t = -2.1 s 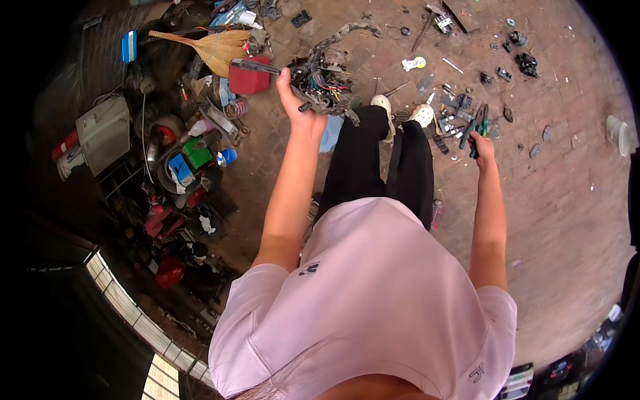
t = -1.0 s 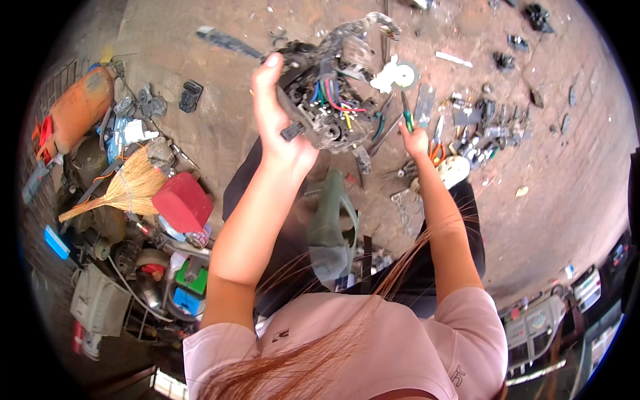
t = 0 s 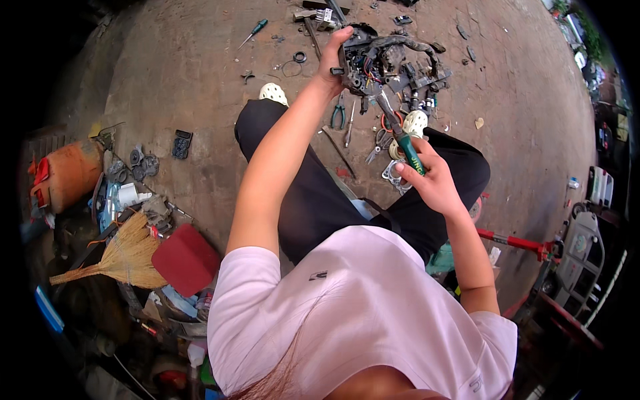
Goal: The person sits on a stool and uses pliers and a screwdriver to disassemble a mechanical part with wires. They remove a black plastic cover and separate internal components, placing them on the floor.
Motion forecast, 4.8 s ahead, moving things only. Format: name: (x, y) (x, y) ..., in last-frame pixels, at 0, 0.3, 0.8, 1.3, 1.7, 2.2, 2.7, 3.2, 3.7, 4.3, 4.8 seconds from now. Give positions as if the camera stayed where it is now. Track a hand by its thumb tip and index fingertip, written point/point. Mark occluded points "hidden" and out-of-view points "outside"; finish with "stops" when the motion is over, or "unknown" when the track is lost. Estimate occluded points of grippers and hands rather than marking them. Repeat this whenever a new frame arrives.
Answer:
black stalk switch assembly with wires: (366, 62) (356, 56) (351, 68) (345, 86) (352, 86) (349, 88) (341, 77) (336, 71) (327, 70) (334, 75) (340, 75)
green and yellow pliers: (402, 138) (392, 129) (383, 134) (378, 143) (380, 152) (380, 153) (370, 142) (356, 142) (377, 153) (366, 157) (365, 151)
left hand: (346, 29)/(367, 36) (339, 29)/(361, 30) (359, 59)/(359, 55) (340, 53)/(357, 62) (346, 53)/(363, 64) (341, 54)/(360, 65) (343, 54)/(343, 58) (317, 42)/(341, 46) (300, 40)/(329, 37) (313, 44)/(345, 46) (319, 45)/(350, 48)
right hand: (398, 168)/(404, 171) (383, 155)/(392, 154) (386, 158)/(395, 147) (378, 167)/(385, 170) (371, 175)/(372, 172) (372, 176)/(373, 172) (366, 164)/(380, 167) (355, 168)/(342, 171) (382, 179)/(356, 169) (360, 192)/(366, 182) (358, 187)/(359, 183)

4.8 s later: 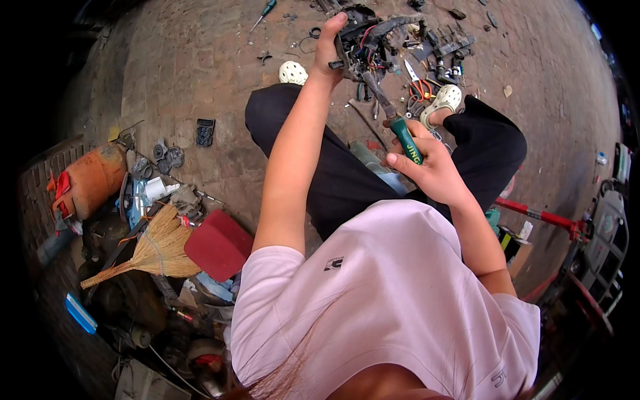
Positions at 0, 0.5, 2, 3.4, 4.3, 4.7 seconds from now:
black stalk switch assembly with wires: (361, 45) (367, 47) (386, 52) (382, 47) (382, 47) (384, 51)
green and yellow pliers: (396, 122) (400, 116) (401, 121) (415, 124) stops
left hand: (335, 16)/(368, 17) (352, 20)/(372, 24) (401, 63)/(388, 29) (393, 43)/(391, 32) (394, 48)/(396, 28) (403, 60)/(396, 26)
right hand: (390, 160)/(391, 156) (392, 149)/(394, 149) (397, 136)/(389, 146) (431, 147)/(436, 170) (421, 149)/(428, 172) (426, 139)/(432, 170)

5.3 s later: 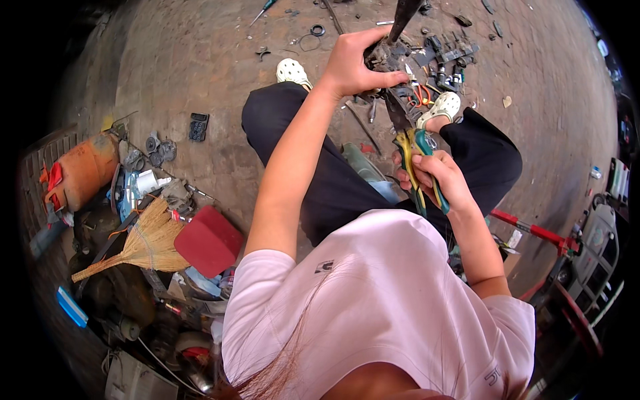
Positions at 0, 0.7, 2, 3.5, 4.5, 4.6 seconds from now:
black stalk switch assembly with wires: (384, 60) (373, 54) (376, 60) (376, 49) (386, 51) (387, 53)
green and yellow pliers: (408, 136) (404, 143) (405, 140) (389, 104) (412, 126) (412, 127)
left hand: (401, 77)/(399, 34) (357, 42)/(385, 21) (386, 56)/(393, 47) (361, 16)/(375, 28) (403, 65)/(397, 26) (403, 67)/(398, 29)
right hand: (416, 158)/(431, 185) (430, 169)/(430, 198) (402, 160)/(394, 157) (377, 112)/(380, 111) (410, 148)/(404, 149) (412, 149)/(405, 151)

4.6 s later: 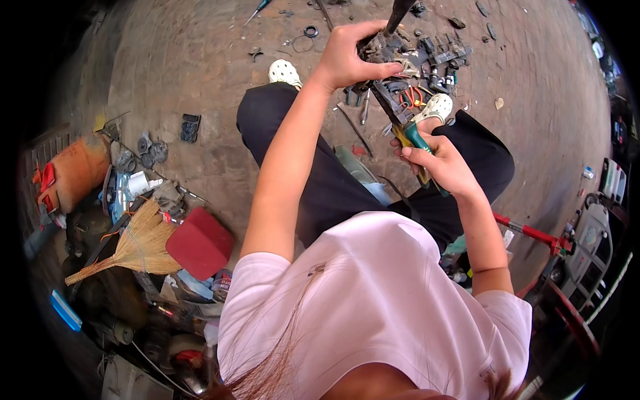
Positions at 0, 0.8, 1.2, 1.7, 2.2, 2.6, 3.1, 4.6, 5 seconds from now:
black stalk switch assembly with wires: (382, 55) (374, 54) (370, 59) (380, 76) (386, 89) (388, 97) (394, 78) (388, 51) (383, 51)
green and yellow pliers: (405, 130) (401, 131) (394, 121) (403, 122) (415, 118) (413, 128) (413, 128) (416, 129) (426, 117)
left hand: (397, 70)/(393, 31) (392, 59)/(390, 32) (372, 28)/(382, 37) (381, 35)/(395, 50) (389, 46)/(408, 68) (398, 60)/(407, 80) (391, 47)/(407, 61) (406, 58)/(399, 32) (395, 62)/(391, 25)
right hand: (404, 151)/(398, 153) (398, 145)/(398, 160) (386, 132)/(389, 133) (397, 132)/(404, 123) (414, 125)/(419, 115) (410, 136)/(414, 124) (407, 142)/(405, 144) (410, 152)/(398, 153) (418, 136)/(407, 129)

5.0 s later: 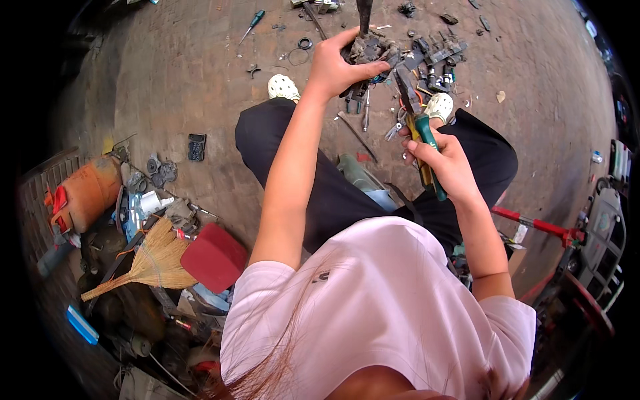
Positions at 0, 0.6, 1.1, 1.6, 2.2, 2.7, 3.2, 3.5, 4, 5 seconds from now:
black stalk switch assembly with wires: (370, 58) (372, 71) (325, 37) (338, 48) (346, 45) (351, 49) (357, 53) (360, 60) (360, 66) (381, 75)
green and yellow pliers: (418, 120) (405, 76) (416, 96) (411, 88) (426, 126) (391, 119) (399, 112) (397, 121) (390, 137) (405, 138)
left hand: (382, 68)/(374, 31) (381, 85)/(382, 42) (328, 29)/(310, 12) (333, 42)/(341, 13) (364, 57)/(350, 16) (371, 68)/(359, 21) (369, 77)/(370, 25) (363, 84)/(376, 33) (362, 70)/(371, 47) (390, 85)/(395, 59)
right hand: (410, 140)/(401, 134) (395, 45)/(397, 62) (414, 72)/(413, 80) (406, 68)/(404, 77) (427, 151)/(410, 142) (402, 145)/(384, 152) (425, 129)/(404, 145) (421, 136)/(405, 148) (396, 160)/(399, 152) (410, 155)/(397, 158)

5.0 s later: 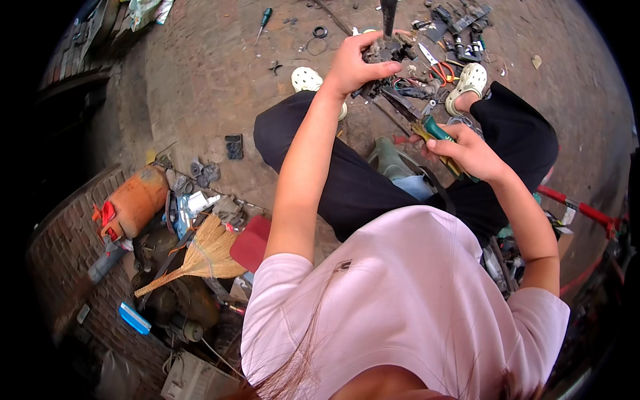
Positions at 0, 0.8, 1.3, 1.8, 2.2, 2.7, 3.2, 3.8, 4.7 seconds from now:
black stalk switch assembly with wires: (385, 58) (362, 61) (359, 55) (356, 59) (358, 42) (353, 34) (343, 39) (356, 46) (338, 45)
green and yellow pliers: (423, 124) (399, 130) (397, 124) (399, 100) (396, 108) (387, 109) (394, 125) (387, 112) (381, 112)
left hand: (396, 68)/(399, 38) (339, 50)/(379, 26) (336, 34)/(369, 26) (320, 29)/(346, 31) (321, 21)/(362, 16) (312, 21)/(348, 6) (358, 40)/(345, 7) (383, 53)/(354, 13) (334, 40)/(330, 8)
right hand: (429, 143)/(418, 146) (394, 146)/(404, 142) (388, 133)/(398, 126) (392, 106)/(400, 97) (392, 122)/(385, 130) (394, 123)/(381, 139) (387, 142)/(398, 161) (382, 117)/(391, 146) (392, 110)/(408, 147)

